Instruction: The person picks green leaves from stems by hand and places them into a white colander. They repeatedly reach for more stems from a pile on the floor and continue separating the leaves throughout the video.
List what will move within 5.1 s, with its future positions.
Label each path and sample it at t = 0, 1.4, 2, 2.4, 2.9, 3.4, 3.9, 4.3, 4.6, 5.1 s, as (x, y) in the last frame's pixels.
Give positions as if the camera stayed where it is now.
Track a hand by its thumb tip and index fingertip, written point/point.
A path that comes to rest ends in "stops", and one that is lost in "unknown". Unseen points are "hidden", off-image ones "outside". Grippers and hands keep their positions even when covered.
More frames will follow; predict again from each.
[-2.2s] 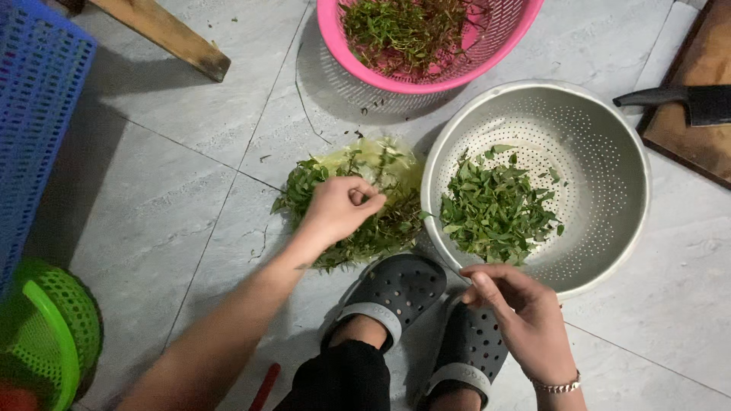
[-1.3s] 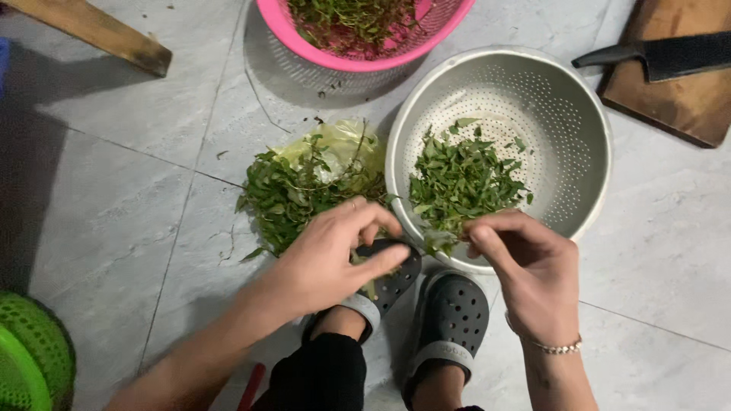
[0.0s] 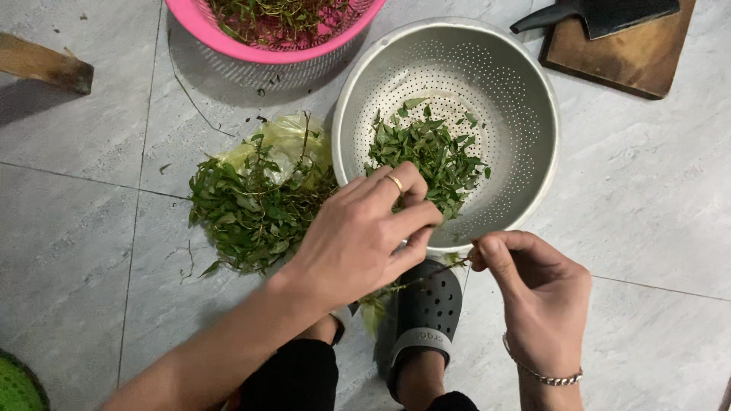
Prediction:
long herb stem with small green leaves: (417, 281) (438, 253) (442, 252) (455, 249) (467, 234) (490, 222) (498, 228) (512, 229) (521, 227) (526, 232)
left hand: (429, 230)/(432, 217) (441, 196)/(449, 165) (462, 219)/(458, 212) (428, 177)/(430, 166) (418, 195)/(439, 166) (438, 235)/(434, 230) (446, 232)/(443, 225) (445, 226)/(448, 218) (454, 237)/(458, 188) (449, 225)/(450, 206)
right hand: (485, 241)/(480, 245) (525, 222)/(516, 235) (516, 224)/(510, 231) (541, 218)/(532, 226) (554, 206)/(544, 217) (551, 212)/(526, 203) (474, 226)/(471, 236) (491, 219)/(482, 234) (501, 217)/(495, 232) (491, 221)/(495, 222)

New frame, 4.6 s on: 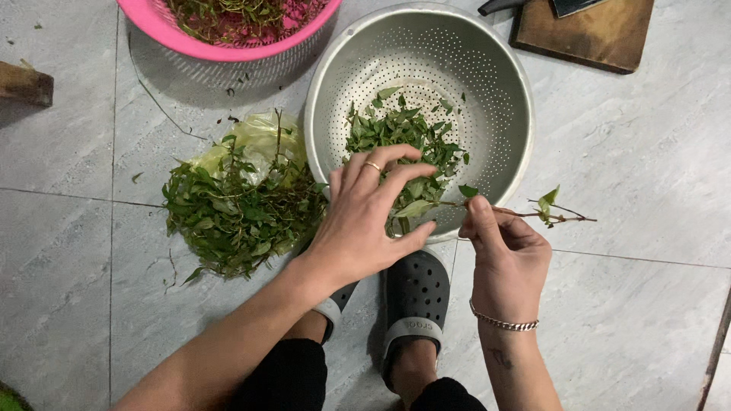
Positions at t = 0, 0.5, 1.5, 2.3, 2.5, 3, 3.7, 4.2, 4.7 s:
long herb stem with small green leaves: (497, 210) (501, 214) (517, 209) (505, 212) (496, 221) (498, 242) (515, 234) (539, 250) (542, 250)
left hand: (430, 225)/(430, 175) (425, 213)/(425, 194) (403, 194)/(403, 182) (415, 209)/(416, 201) (426, 218)/(419, 207) (437, 220)/(433, 206) (435, 225)/(433, 207) (429, 224)/(425, 208) (430, 226)/(425, 216)
right hand: (476, 201)/(473, 217) (466, 206)/(471, 207) (503, 203)/(495, 218) (502, 206)/(492, 219) (457, 220)/(460, 204) (454, 217)/(450, 224) (457, 218)/(452, 240) (453, 217)/(456, 230) (454, 215)/(457, 225)

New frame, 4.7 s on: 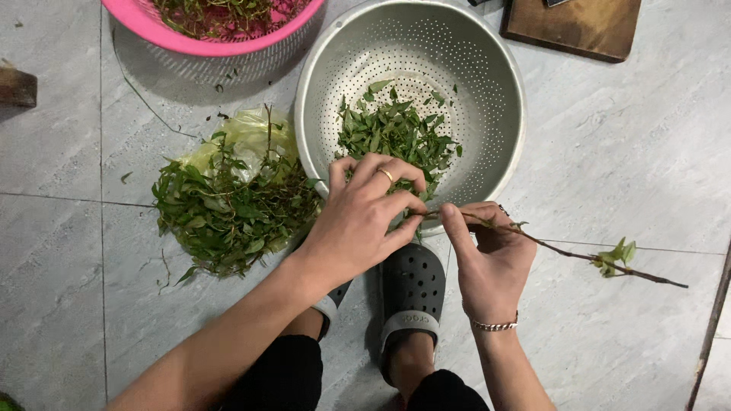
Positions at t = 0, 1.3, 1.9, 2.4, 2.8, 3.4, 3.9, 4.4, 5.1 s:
long herb stem with small green leaves: (535, 240) (515, 215) (505, 214) (504, 215) (509, 215) (522, 219) (521, 221) (518, 223) (516, 227)
left hand: (423, 220)/(417, 209) (426, 233)/(437, 188) (434, 237)/(429, 222) (424, 213)/(421, 199) (333, 111)/(319, 107) (379, 137)/(382, 117) (422, 235)/(421, 225) (425, 221)/(433, 215) (420, 216)/(417, 208)
right hand: (446, 208)/(449, 218) (466, 205)/(458, 206) (472, 210)/(460, 213) (473, 210)/(463, 209) (472, 205)/(459, 217) (462, 207)/(461, 211) (463, 209)/(460, 211) (469, 208)/(465, 210) (469, 205)/(466, 208)

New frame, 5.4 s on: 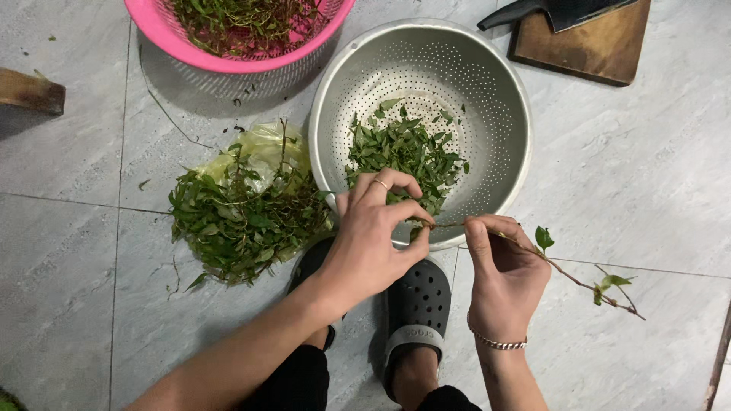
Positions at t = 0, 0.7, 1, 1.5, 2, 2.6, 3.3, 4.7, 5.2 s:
long herb stem with small green leaves: (525, 247) (549, 244) (535, 212) hidden hidden hidden hidden hidden hidden
branched reddish herb stem with green leaves: hidden hidden hidden hidden hidden (232, 212) (338, 229) (438, 205) (432, 208)
left hand: (428, 236)/(425, 224) (406, 189)/(386, 152) (370, 193)/(355, 181) (325, 209)/(319, 200) (260, 204)/(253, 186) (233, 218)/(232, 227) (327, 237)/(332, 236) (404, 259)/(398, 243) (402, 246)/(399, 236)
right hand: (471, 223)/(471, 226) (484, 216)/(480, 222) (444, 224)/(444, 232) (296, 26)/(311, 34) (345, 265)/(338, 258) (342, 270)/(336, 262) (355, 231)/(349, 221) (424, 221)/(426, 220) (419, 227)/(420, 226)

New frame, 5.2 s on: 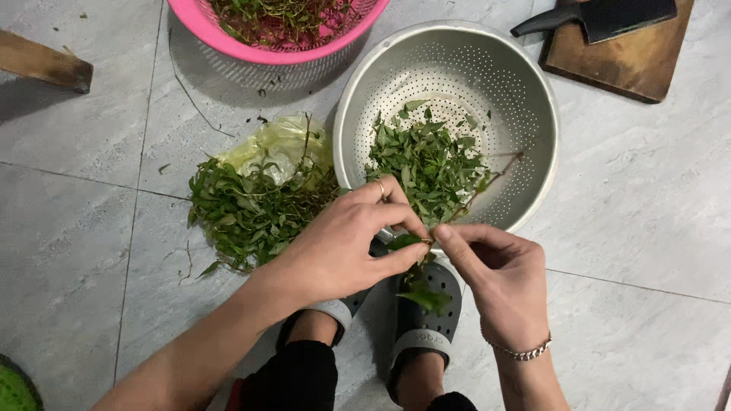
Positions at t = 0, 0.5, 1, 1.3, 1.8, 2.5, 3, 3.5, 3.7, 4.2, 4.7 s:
branched reddish herb stem with green leaves: (457, 215) (469, 209) (483, 208) (484, 209) (480, 220) (468, 218) (466, 218) (468, 216) (468, 214) (475, 214) (483, 213)
left hand: (425, 252)/(422, 240) (429, 239)/(428, 220) (434, 246)/(435, 225) (438, 242)/(437, 233) (425, 187)/(432, 173) (457, 225)/(457, 206) (453, 220)/(448, 199) (436, 207)/(439, 197) (438, 206)/(440, 196) (420, 199)/(425, 190) (425, 197)/(429, 193)
right hand: (442, 232)/(441, 232) (445, 231)/(446, 234) (462, 220)/(461, 230) (463, 222)/(460, 231) (462, 237)/(457, 239) (446, 249)/(445, 248) (452, 246)/(449, 249) (449, 248)/(447, 249) (448, 248)/(446, 249) (453, 243)/(451, 248) (450, 244)/(453, 252)

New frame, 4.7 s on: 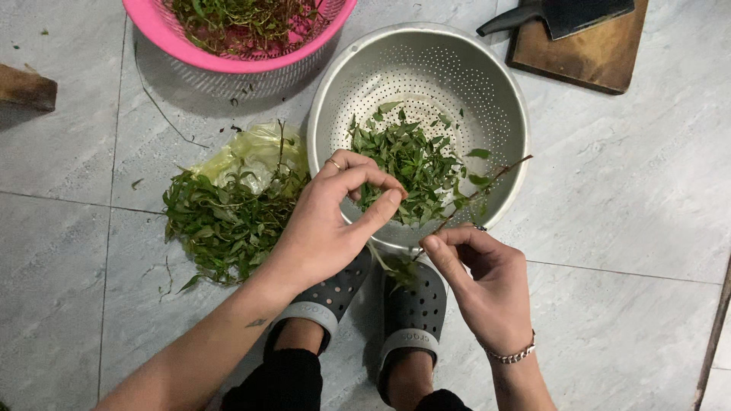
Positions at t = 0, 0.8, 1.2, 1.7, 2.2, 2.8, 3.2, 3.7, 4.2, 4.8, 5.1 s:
branched reddish herb stem with green leaves: (457, 210) (449, 211) (445, 212) (446, 212) (444, 214) (423, 207) (416, 204) (463, 208) (483, 198) stops
left hand: (397, 197)/(401, 193) (434, 223)/(426, 205) (429, 220)/(424, 208) (427, 221)/(427, 206) (426, 223)/(428, 212) (393, 174)/(390, 164) (389, 166)/(385, 154) (365, 154)/(361, 139) (410, 204)/(405, 189) (415, 209)/(414, 197) (413, 210)/(413, 198)
right hand: (427, 243)/(430, 250) (423, 246)/(427, 253) (422, 244)/(425, 254) (422, 243)/(425, 253) (424, 241)/(426, 254) (417, 246)/(421, 257) (421, 243)/(423, 250) (436, 238)/(435, 244) (455, 224)/(460, 220) (452, 217)/(450, 221) (455, 217)/(449, 217)

